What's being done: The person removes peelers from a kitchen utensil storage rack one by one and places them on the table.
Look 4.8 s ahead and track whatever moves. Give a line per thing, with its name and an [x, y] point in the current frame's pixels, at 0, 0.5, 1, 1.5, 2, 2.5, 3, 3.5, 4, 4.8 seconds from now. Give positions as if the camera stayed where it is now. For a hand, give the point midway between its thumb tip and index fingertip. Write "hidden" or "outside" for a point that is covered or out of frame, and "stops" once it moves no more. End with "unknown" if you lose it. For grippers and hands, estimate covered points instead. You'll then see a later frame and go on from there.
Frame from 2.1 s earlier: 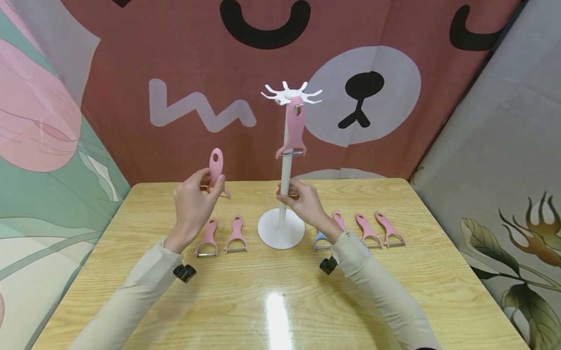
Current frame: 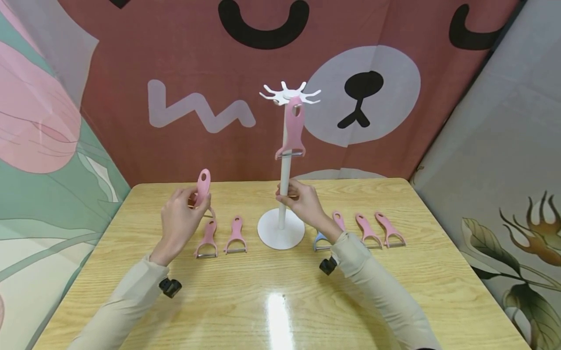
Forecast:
pink peeler: [202, 193] [199, 197] [197, 199] [194, 203] [191, 209] [187, 217] [186, 226] [185, 234] stops
left hand: [206, 196] [202, 198] [201, 200] [199, 205] [195, 210] [191, 219] [190, 227] [189, 235] [188, 239] [189, 240]

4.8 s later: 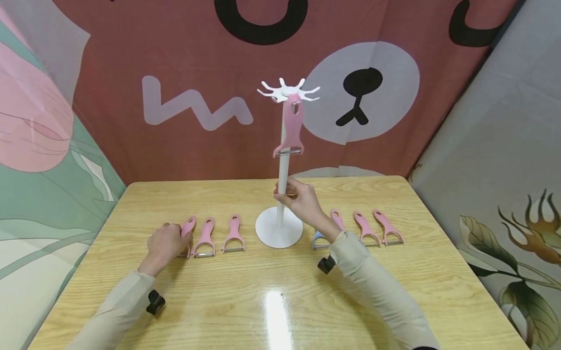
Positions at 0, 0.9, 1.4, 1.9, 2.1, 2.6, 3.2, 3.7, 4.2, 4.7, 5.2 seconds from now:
left hand: [186, 240] [186, 240] [185, 230] [188, 223] [190, 223] [192, 221] [198, 218] [206, 211] [210, 207] [217, 200] [224, 193]

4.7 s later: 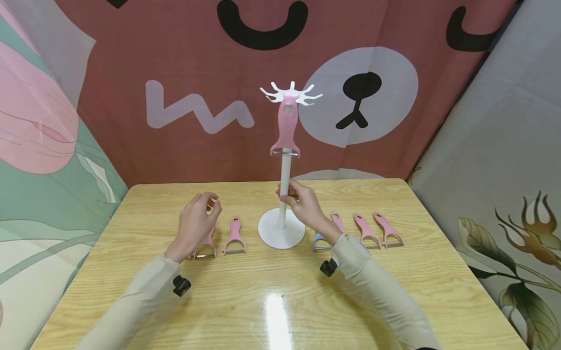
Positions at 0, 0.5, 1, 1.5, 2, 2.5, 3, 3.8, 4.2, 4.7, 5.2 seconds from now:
left hand: [219, 201] [226, 193] [237, 181] [247, 173] [254, 159] [268, 149] [284, 140] [290, 137] [286, 135] stops

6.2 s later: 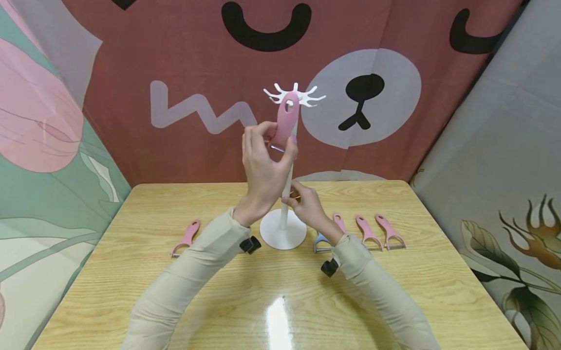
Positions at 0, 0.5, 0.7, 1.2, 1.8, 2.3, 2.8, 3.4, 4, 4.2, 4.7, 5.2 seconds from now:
pink peeler: [286, 122] [285, 125] [285, 126] [282, 129] [275, 134] [270, 139] [263, 143] [251, 148] [240, 153] [235, 156] [230, 160] [219, 162]
left hand: [286, 132] [287, 134] [286, 135] [283, 139] [276, 143] [272, 146] [265, 149] [253, 154] [241, 159] [237, 161] [232, 164] [221, 166]

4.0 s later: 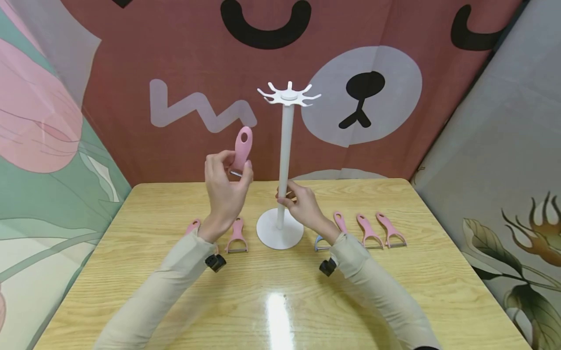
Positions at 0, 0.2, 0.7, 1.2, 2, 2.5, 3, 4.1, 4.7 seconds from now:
pink peeler: [241, 153] [237, 156] [231, 159] [220, 162] [203, 166] [192, 175] [181, 185] [166, 215] [162, 231]
left hand: [243, 158] [239, 160] [233, 163] [222, 166] [204, 170] [195, 178] [183, 187] [169, 217] [165, 230]

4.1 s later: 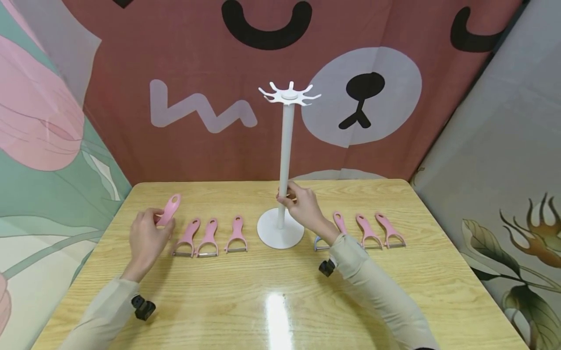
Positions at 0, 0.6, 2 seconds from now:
pink peeler: [166, 215] [162, 230] [164, 234]
left hand: [169, 217] [165, 229] [165, 230]

